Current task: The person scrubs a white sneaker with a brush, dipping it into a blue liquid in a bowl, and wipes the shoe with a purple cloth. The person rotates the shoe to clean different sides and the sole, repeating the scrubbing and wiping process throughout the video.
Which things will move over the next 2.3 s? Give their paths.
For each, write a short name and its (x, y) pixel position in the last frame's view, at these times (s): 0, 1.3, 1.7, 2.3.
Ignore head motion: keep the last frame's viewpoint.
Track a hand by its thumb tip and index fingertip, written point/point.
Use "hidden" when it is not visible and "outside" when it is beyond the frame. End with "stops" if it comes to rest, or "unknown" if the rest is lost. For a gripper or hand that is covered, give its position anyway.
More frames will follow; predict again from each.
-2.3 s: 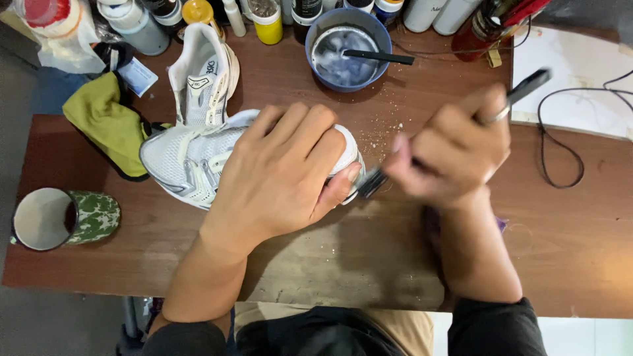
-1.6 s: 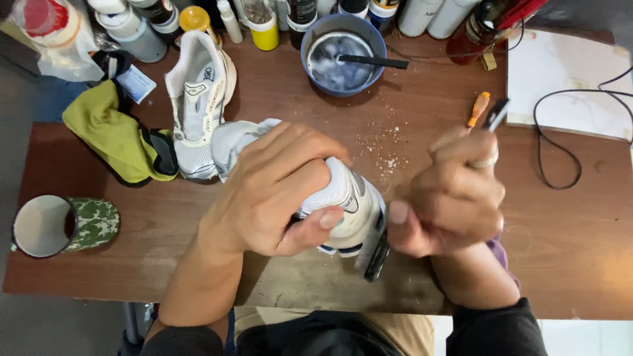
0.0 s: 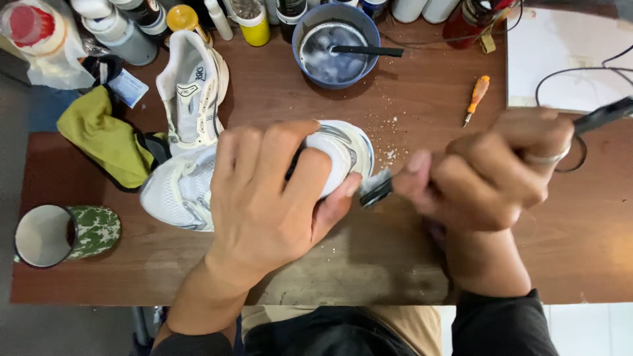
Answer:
white sneaker: (257, 178) (287, 170) (289, 163) (324, 189)
black scrubbing brush: (494, 153) (482, 181) (488, 151) (431, 157)
left hand: (353, 180)/(312, 169) (364, 199)/(316, 182) (349, 223)/(318, 199) (344, 315)/(308, 267)
right hand: (456, 144)/(468, 179) (401, 192)/(440, 199) (420, 161)/(450, 196) (401, 167)/(424, 186)

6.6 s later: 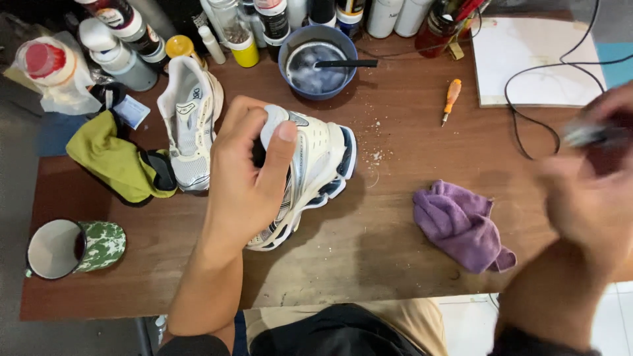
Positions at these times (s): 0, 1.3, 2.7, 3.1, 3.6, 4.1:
white sneaker: (297, 176) (304, 184) (358, 216) (305, 164) (294, 181) (290, 189)
black scrubbing brush: (608, 136) (463, 259) (451, 159) (473, 190) (434, 98) (353, 70)
purple cloth: (461, 225) (425, 217) (439, 176) (454, 209) (456, 188) (456, 188)
left hand: (287, 122)/(272, 150) (359, 276)/(338, 242) (348, 256)/(319, 231) (277, 109)/(273, 124) (302, 116)/(291, 133) (294, 149)/(287, 141)
right hand: (535, 150)/(582, 128) (439, 217)/(428, 201) (412, 145)/(413, 152) (452, 192)/(444, 179) (413, 105)/(433, 92) (354, 83)/(339, 74)

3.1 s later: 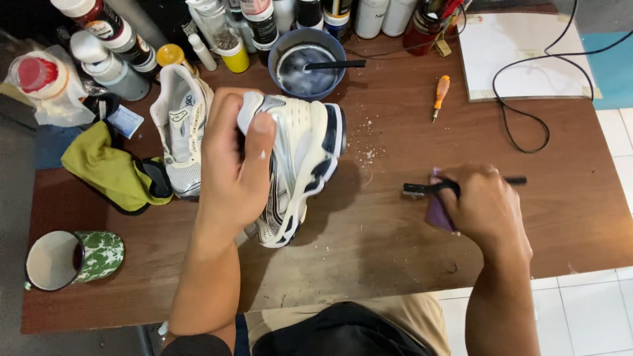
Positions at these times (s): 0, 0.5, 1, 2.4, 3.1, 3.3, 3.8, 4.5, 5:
white sneaker: (292, 166) (286, 184) (283, 192) (309, 190) (308, 192) (308, 191) (308, 192) (307, 188) (307, 187)
black scrubbing brush: (463, 185) (419, 97) (341, 73) (368, 154) (354, 167) (357, 161) (357, 151) (362, 146) (353, 168)
purple cloth: (443, 205) (442, 183) stops
left hand: (262, 114)/(260, 129) (291, 120)/(281, 137) (285, 153)/(279, 145) (328, 165)/(312, 136) (329, 169)/(318, 139) (330, 169)/(319, 138) (331, 171)/(319, 139) (327, 168)/(316, 137) (326, 166)/(314, 138)
right hand: (443, 188)/(434, 176) (399, 105)/(418, 91) (342, 86)/(327, 77) (344, 174)/(356, 165) (335, 188)/(346, 179) (335, 190)/(345, 179) (338, 180)/(348, 170) (338, 177)/(348, 168) (334, 188)/(344, 178)

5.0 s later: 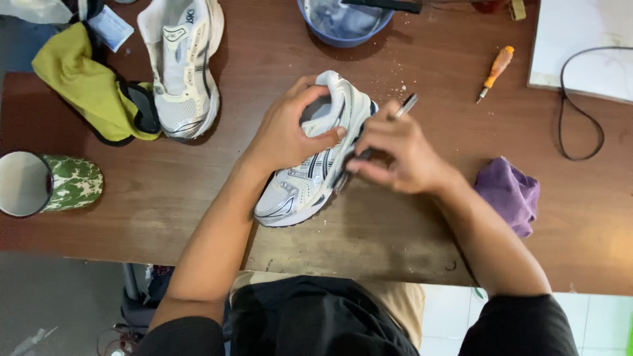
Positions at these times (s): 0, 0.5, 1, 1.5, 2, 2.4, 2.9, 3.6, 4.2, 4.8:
black scrubbing brush: (375, 143) (412, 107) (380, 135) (368, 154) (385, 134) (377, 148) (380, 133) (383, 133) (393, 119) (405, 110)
right hand: (348, 163)/(362, 153) (372, 132)/(388, 125) (349, 156)/(364, 146) (341, 175)/(355, 167) (348, 167)/(362, 158) (338, 182)/(355, 170) (346, 163)/(360, 152) (346, 163)/(362, 156) (358, 128)/(382, 138) (366, 119)/(392, 130)

